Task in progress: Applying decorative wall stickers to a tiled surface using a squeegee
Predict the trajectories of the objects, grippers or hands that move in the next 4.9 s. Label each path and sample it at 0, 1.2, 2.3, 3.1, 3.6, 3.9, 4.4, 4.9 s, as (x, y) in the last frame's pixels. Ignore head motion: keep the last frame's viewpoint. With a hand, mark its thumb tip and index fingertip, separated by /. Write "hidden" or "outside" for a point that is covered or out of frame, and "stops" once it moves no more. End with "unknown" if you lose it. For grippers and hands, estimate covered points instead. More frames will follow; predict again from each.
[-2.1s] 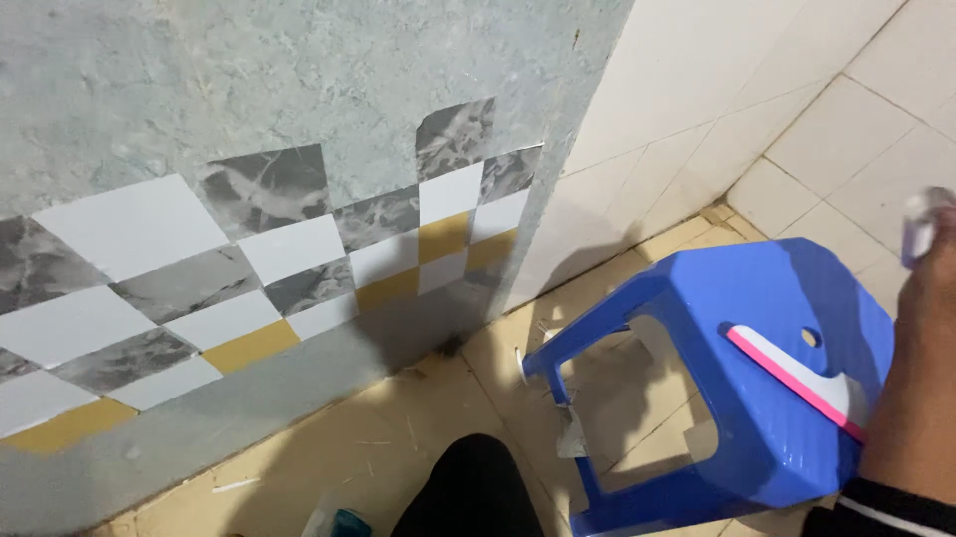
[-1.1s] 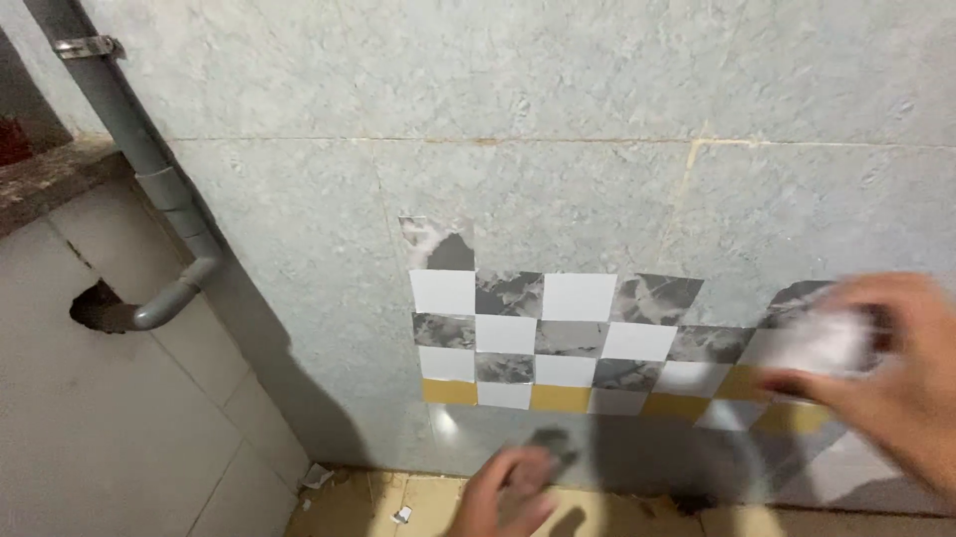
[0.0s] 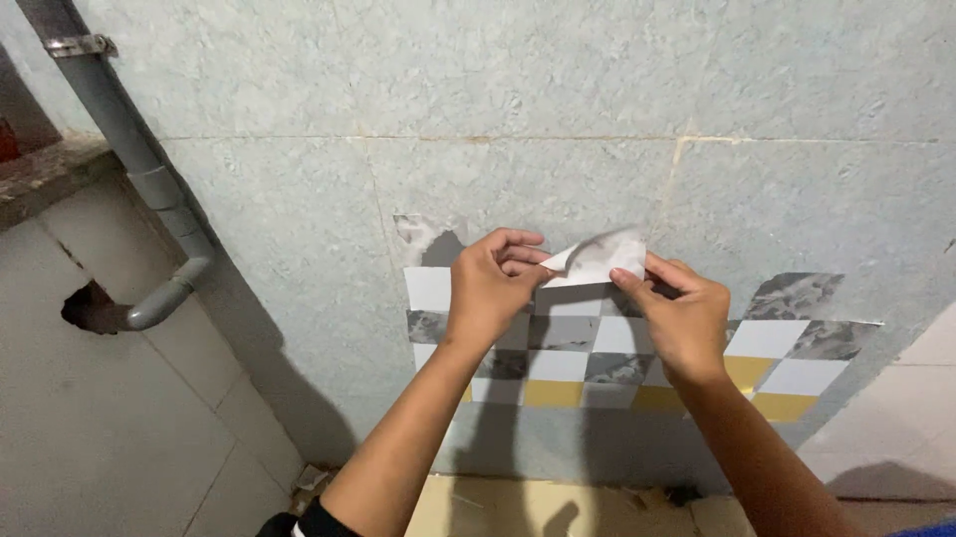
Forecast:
light grey marble tile sticker: (600, 260) (575, 252) (599, 267) (578, 254) stops
left hand: (548, 277)/(539, 245) (547, 266)/(535, 245) (564, 248)/(570, 243) (526, 263)/(528, 234) (537, 269)/(524, 244) (538, 268)/(524, 247) (529, 267)/(527, 247) (529, 266)/(530, 245)
right hand: (612, 278)/(633, 254) (615, 271)/(622, 257) (612, 282)/(620, 293) (611, 264)/(628, 264) stops

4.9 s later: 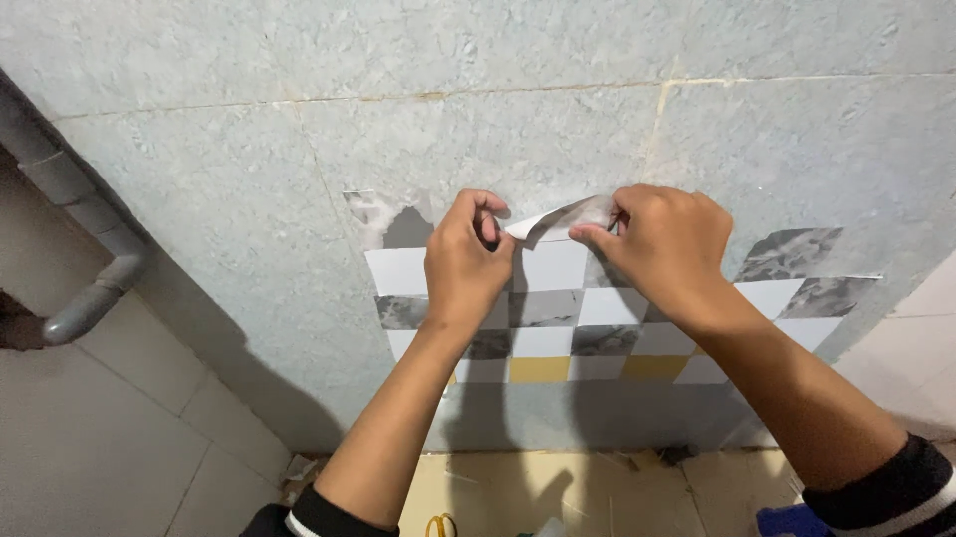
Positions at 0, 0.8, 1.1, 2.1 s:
left hand: (501, 241)/(500, 218) (505, 242)/(496, 214) (511, 254)/(492, 212) (512, 202)/(482, 189)

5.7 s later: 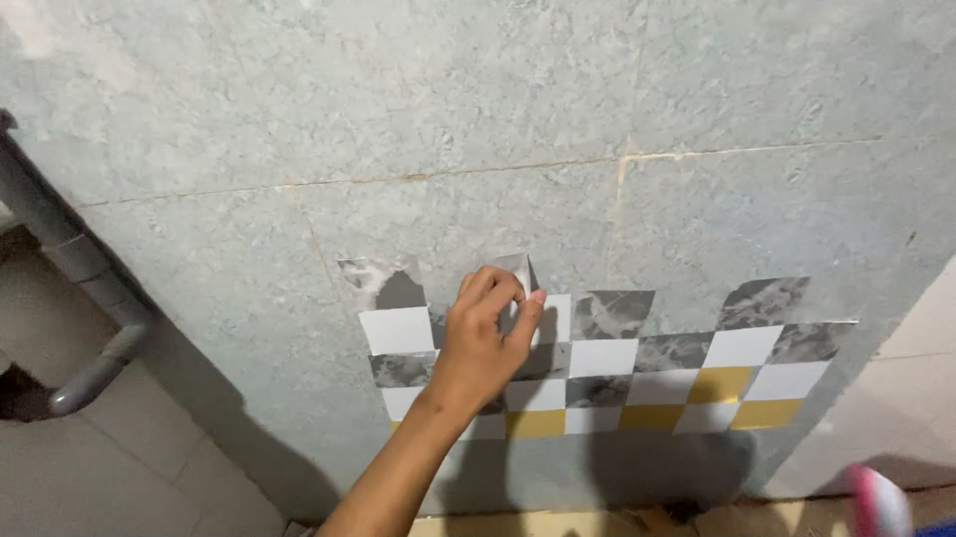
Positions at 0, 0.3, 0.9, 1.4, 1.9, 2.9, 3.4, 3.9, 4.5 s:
light grey marble tile sticker: (517, 272) (490, 293) (456, 295) (457, 291) (474, 284) (472, 267) stops
pink and white squeegee: hidden (544, 383) (500, 292) (505, 293) (515, 293) (523, 310) (539, 306) (560, 305) (564, 312)
left hand: (539, 294)/(520, 314) (529, 295)/(486, 261) (537, 302)/(471, 248) (545, 304)/(478, 251) (545, 303)/(483, 254) (510, 300)/(458, 235) (492, 286)/(445, 227) (488, 288)/(439, 228) (505, 289)/(448, 227)

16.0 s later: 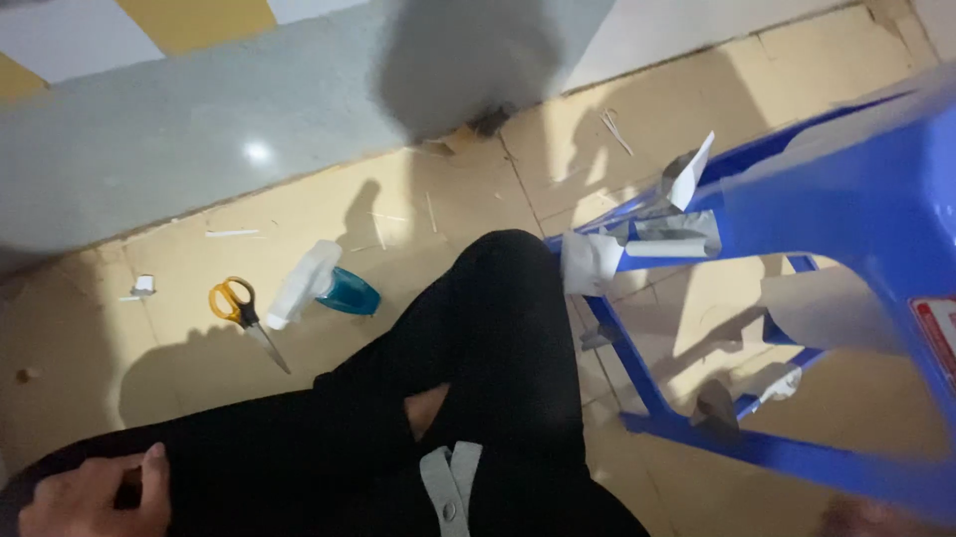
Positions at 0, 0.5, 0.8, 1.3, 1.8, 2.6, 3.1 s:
curled sticker piece with white backing: (597, 337) (597, 337) (597, 337) (600, 341) (602, 344) (616, 385) (469, 409)
left hand: (139, 455)/(136, 479) (152, 460)/(145, 475) (151, 471)/(144, 483) (154, 474)/(147, 480) (159, 472)/(157, 479) (166, 469)/(161, 483) (402, 473)/(380, 450)

